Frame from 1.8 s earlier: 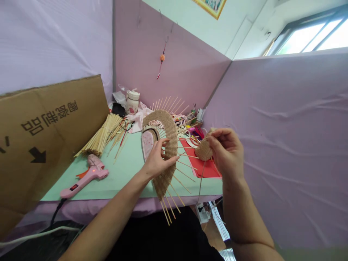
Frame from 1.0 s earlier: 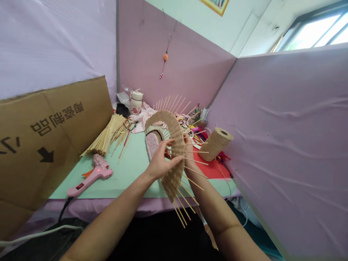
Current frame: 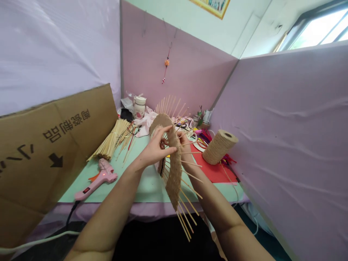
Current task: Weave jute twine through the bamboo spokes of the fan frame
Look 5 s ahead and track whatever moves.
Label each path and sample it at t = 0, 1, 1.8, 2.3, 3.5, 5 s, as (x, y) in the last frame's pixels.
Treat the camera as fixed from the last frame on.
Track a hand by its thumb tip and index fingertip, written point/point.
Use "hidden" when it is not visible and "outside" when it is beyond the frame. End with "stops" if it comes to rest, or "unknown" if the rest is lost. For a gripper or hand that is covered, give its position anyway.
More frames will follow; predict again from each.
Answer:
woven fan frame with bamboo spokes: (173, 154) (150, 153) (148, 158) (155, 165) (182, 151) (174, 152)
jute twine strand: (179, 138) (166, 135) (168, 134) (190, 120) (184, 124) (180, 121)
left hand: (175, 149)/(173, 129) (160, 141)/(159, 137) (163, 141)/(162, 140) (170, 145)/(169, 144) (181, 130)/(182, 120) (172, 132)/(171, 128)
right hand: (173, 136)/(174, 137) (166, 131)/(167, 134) (169, 129)/(173, 130) (190, 119)/(195, 118) (177, 123)/(176, 121) (178, 119)/(180, 122)

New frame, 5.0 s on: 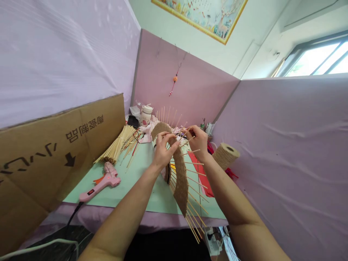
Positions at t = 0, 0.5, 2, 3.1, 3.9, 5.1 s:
jute twine strand: (185, 131) (178, 135) (187, 122) (182, 127) (179, 111) (175, 130)
left hand: (177, 141)/(176, 137) (175, 141)/(176, 136) (177, 147)/(183, 145) (178, 149)/(185, 147) (177, 148)/(185, 147) (167, 134)/(173, 131)
right hand: (184, 130)/(186, 133) (176, 134)/(178, 138) (190, 118)/(186, 121) (181, 125)/(185, 128) (180, 109)/(179, 110) (166, 129)/(169, 133)

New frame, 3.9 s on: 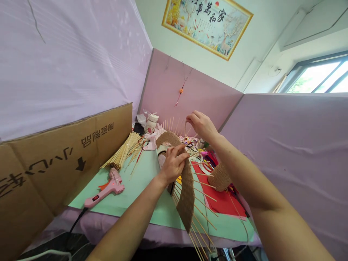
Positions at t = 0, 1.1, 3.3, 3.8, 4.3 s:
jute twine strand: (186, 122) (181, 140) hidden (179, 134) (178, 118)
left hand: (183, 158)/(190, 157) (173, 143)/(179, 140) (172, 145)/(174, 134) (171, 142)/(177, 135) (172, 144)/(178, 135)
right hand: (187, 120)/(186, 121) (172, 138)/(175, 142) unknown

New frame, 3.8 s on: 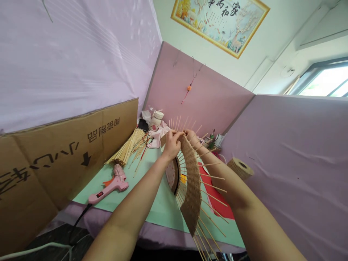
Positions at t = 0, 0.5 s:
jute twine strand: (185, 133) (186, 116)
right hand: (178, 132)/(179, 134) (184, 116)/(185, 117)

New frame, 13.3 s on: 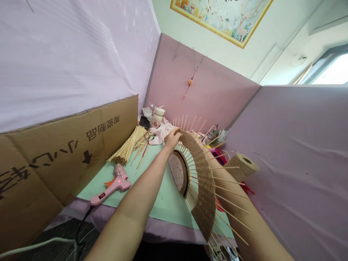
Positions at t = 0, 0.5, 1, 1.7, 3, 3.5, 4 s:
woven fan frame with bamboo spokes: (197, 167) (198, 166) (197, 167) (197, 168) (202, 167) (198, 168) (188, 169)
jute twine strand: hidden (187, 129) (184, 129) (187, 120) hidden hidden (265, 202)

